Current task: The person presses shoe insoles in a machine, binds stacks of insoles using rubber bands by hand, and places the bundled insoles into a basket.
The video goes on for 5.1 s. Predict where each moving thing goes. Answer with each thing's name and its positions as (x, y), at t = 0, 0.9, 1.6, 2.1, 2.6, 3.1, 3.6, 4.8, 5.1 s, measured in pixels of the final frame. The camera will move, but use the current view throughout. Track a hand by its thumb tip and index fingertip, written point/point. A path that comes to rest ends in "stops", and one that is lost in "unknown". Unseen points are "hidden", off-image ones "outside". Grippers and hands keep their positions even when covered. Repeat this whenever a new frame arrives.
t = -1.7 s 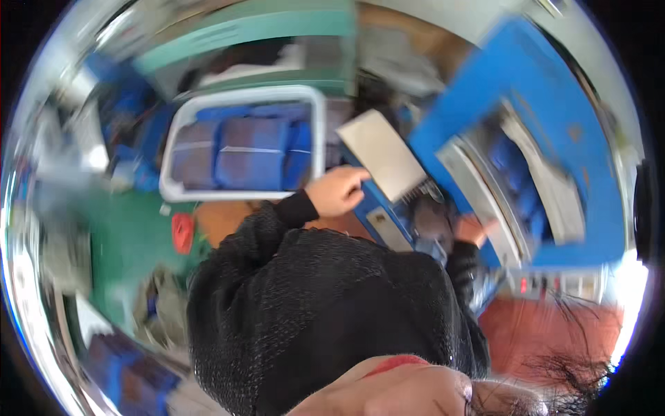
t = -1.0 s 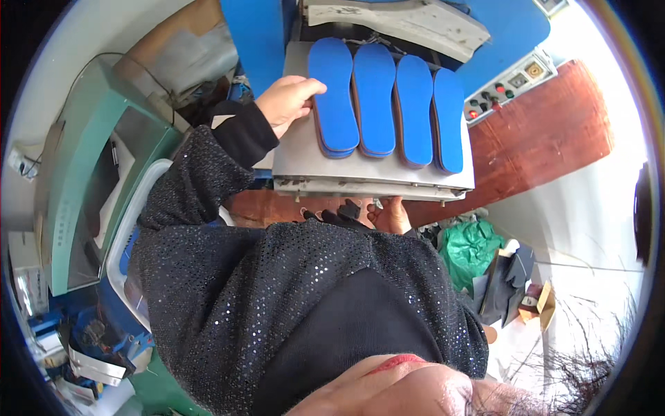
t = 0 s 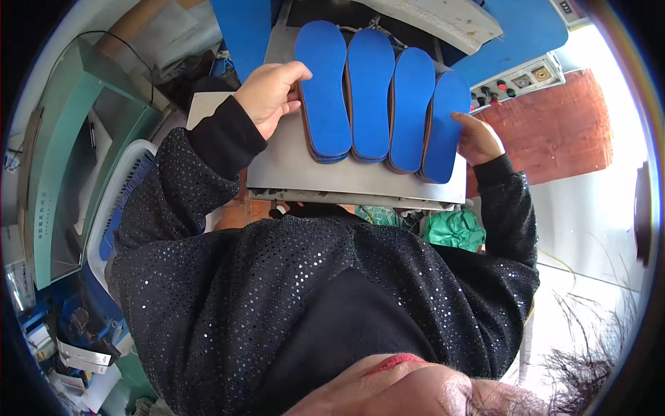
stack of blue insoles: (445, 127) (422, 114) (448, 133) (382, 107) (370, 139) (350, 119) (360, 115) stops
stack of blue insoles: (323, 92) (334, 104) (397, 122) hidden hidden hidden hidden hidden hidden
left hand: (307, 71)/(309, 77) (332, 80)/(323, 60) (342, 84)/(335, 60) (357, 71)/(372, 85) (351, 121)/(373, 124) (303, 148)/(294, 62) (305, 121)/(345, 49) (312, 120)/(354, 58) (311, 122)/(350, 61)
right hand: (454, 115)/(446, 115) (435, 96)/(428, 99) (435, 105)/(425, 103) (376, 72)/(374, 83) (364, 107)/(368, 110) (383, 158)/(401, 76) (386, 156)/(416, 88) (364, 151)/(403, 68) (378, 154)/(400, 74)

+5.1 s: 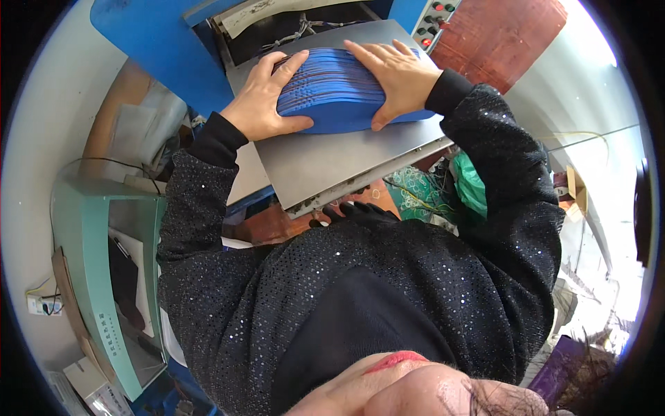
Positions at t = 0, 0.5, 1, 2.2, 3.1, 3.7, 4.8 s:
stack of blue insoles: (343, 92) (471, 142) (545, 202) (548, 197) stops
stack of blue insoles marked -3A: (534, 238) (534, 238) (534, 238) (523, 243) (491, 80) (389, 95) (387, 91)
left hand: (306, 124)/(305, 56) (367, 153)/(415, 97) (455, 190)/(486, 159) (514, 245)/(495, 233) (457, 134)/(423, 85) (335, 71)/(319, 67) (351, 82)/(301, 62)
right hand: (377, 119)/(351, 43) (450, 150)/(478, 109) (536, 195)/(532, 194) (518, 250)/(512, 244) (485, 107)/(467, 76) (357, 128)/(386, 82) (367, 94)/(387, 59)

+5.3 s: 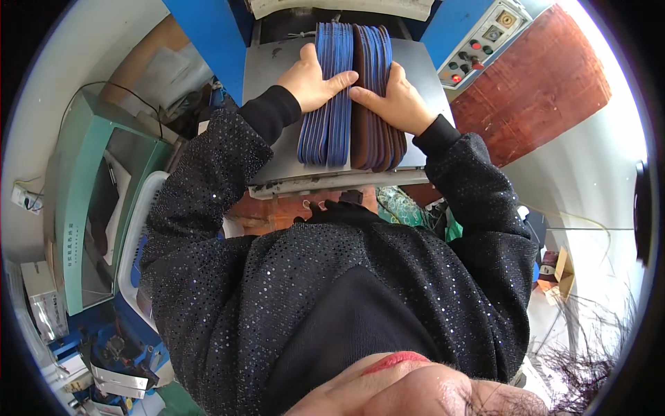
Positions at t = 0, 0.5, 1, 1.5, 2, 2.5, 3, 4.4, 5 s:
stack of blue insoles marked -3A: (377, 99) (374, 98) (416, 87) (404, 65) (398, 91) (378, 90) (383, 91) (417, 96) (368, 29)
stack of blue insoles: (327, 96) (324, 94) (286, 88) (307, 88) (314, 93) (326, 90) (332, 100) (278, 100) (256, 32)
left hand: (359, 82)/(313, 52) (350, 81)/(308, 51) (303, 75)/(271, 49) (319, 65)/(309, 68) (311, 75)/(296, 96) (321, 64)/(297, 63) (360, 91)/(325, 44) (293, 85)/(275, 67) (204, 160)/(198, 153)
right hand: (351, 96)/(388, 75) (356, 95)/(391, 75) (407, 86)/(433, 67) (407, 88)/(420, 54) (399, 72)/(422, 65) (381, 73)/(407, 62) (365, 100)/(386, 68) (422, 98)/(440, 77) (421, 170)/(400, 167)

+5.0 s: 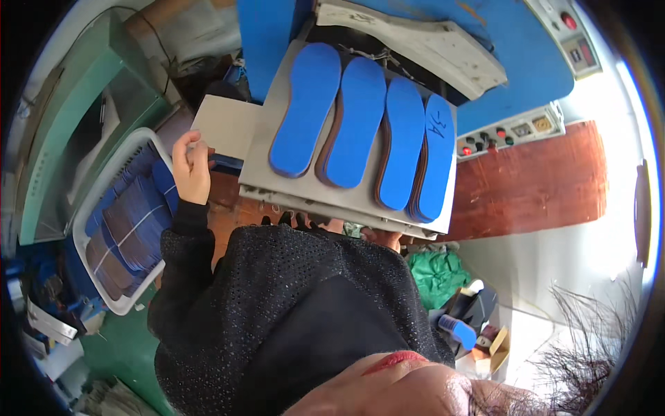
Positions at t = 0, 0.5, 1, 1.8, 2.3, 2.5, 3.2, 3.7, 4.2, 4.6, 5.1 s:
sliding metal press tray: (351, 172) (362, 99) (372, 71) (376, 64) (376, 64) (376, 64) (370, 74) (366, 85) (361, 106) (367, 80) (374, 70)
left hand: (201, 145)/(197, 135) (218, 207)/(217, 200) (229, 224)/(229, 218) (238, 220)/(243, 211) (233, 223)/(235, 216) (233, 225)/(234, 219) (232, 233)/(230, 226) (241, 230)/(240, 223) (260, 197)/(260, 192) (248, 207)/(247, 201) (250, 214)/(247, 208)
right hand: (402, 228)/(383, 216) (416, 137)/(396, 135) (421, 96)/(399, 95) (417, 112)/(404, 108) (404, 103)/(395, 101) (401, 100)/(392, 98) (402, 102)/(389, 96) (404, 105)/(384, 105) (402, 141)/(382, 134) (405, 104)/(388, 102) (410, 101)/(388, 103)

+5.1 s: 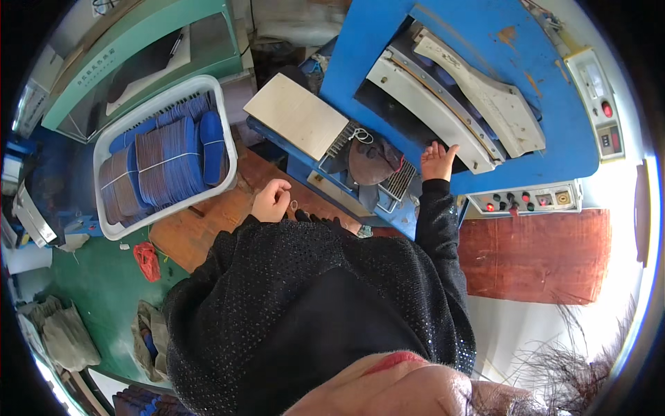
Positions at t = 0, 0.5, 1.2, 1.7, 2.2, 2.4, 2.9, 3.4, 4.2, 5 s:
sliding metal press tray: (436, 109) (440, 107) (440, 107) (434, 108) (431, 112) (427, 116) (408, 157) (398, 187) (384, 186) (384, 186)
stack of blue insoles marked -3A: (485, 137) (485, 137) (485, 137) (485, 137) (485, 137) (485, 137) (485, 137) (485, 137) (468, 206) (485, 214)
stack of blue insoles: (418, 64) (418, 64) (418, 64) (418, 64) (418, 64) (418, 64) (418, 64) (418, 64) (390, 125) (380, 106)
left hand: (286, 193)/(285, 186) (288, 194)/(290, 189) (280, 198)/(279, 189) (277, 202)/(276, 194) (266, 210)/(264, 202) (271, 188)/(272, 177) (377, 89)/(370, 73) (369, 99)/(371, 102) (380, 99)/(377, 106) (390, 101)/(390, 88)
right hand: (458, 147)/(438, 142) (465, 151)/(445, 144) (456, 142)/(437, 138) (457, 142)/(435, 135) (461, 142)/(443, 134) (455, 146)/(438, 144) (423, 212)/(411, 203) (401, 253)/(391, 235) (485, 209)/(477, 206) (493, 208)/(486, 199)

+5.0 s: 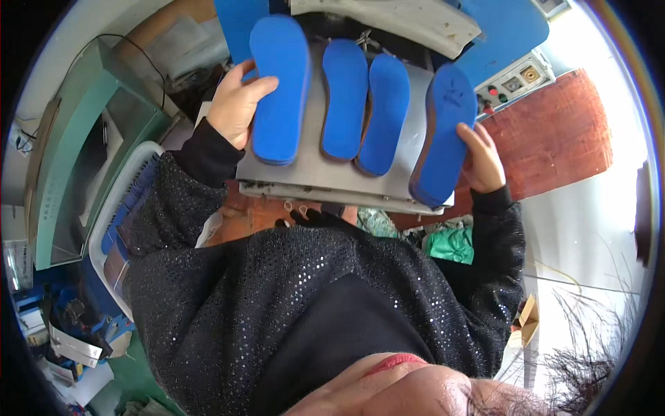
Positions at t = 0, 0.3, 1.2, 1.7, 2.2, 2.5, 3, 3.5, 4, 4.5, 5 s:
stack of blue insoles marked -3A: (445, 135) (391, 112) (355, 109) (340, 121) (321, 115) (334, 114) (363, 121) (368, 124) (342, 109) (353, 123) (449, 128)
stack of blue insoles: (279, 89) (343, 101) hidden hidden hidden hidden hidden hidden hidden hidden hidden
left hand: (286, 79)/(285, 64) (345, 90)/(344, 83) (341, 78)/(345, 83) (339, 107)/(331, 93) (286, 170)/(263, 110) (315, 136)/(318, 51) (307, 132)/(335, 63) (308, 131)/(337, 64) (303, 125)/(328, 61) (303, 125)/(337, 65) (401, 122)/(442, 116)
right hand: (457, 121)/(446, 116) (410, 95)/(405, 100) (380, 89)/(377, 95) (360, 96)/(343, 108) (376, 152)/(374, 72) (369, 151)/(364, 71) (472, 141)/(450, 113) (458, 118)/(438, 102) (367, 152)/(372, 81) (383, 161)/(387, 95) (465, 137)/(476, 111)

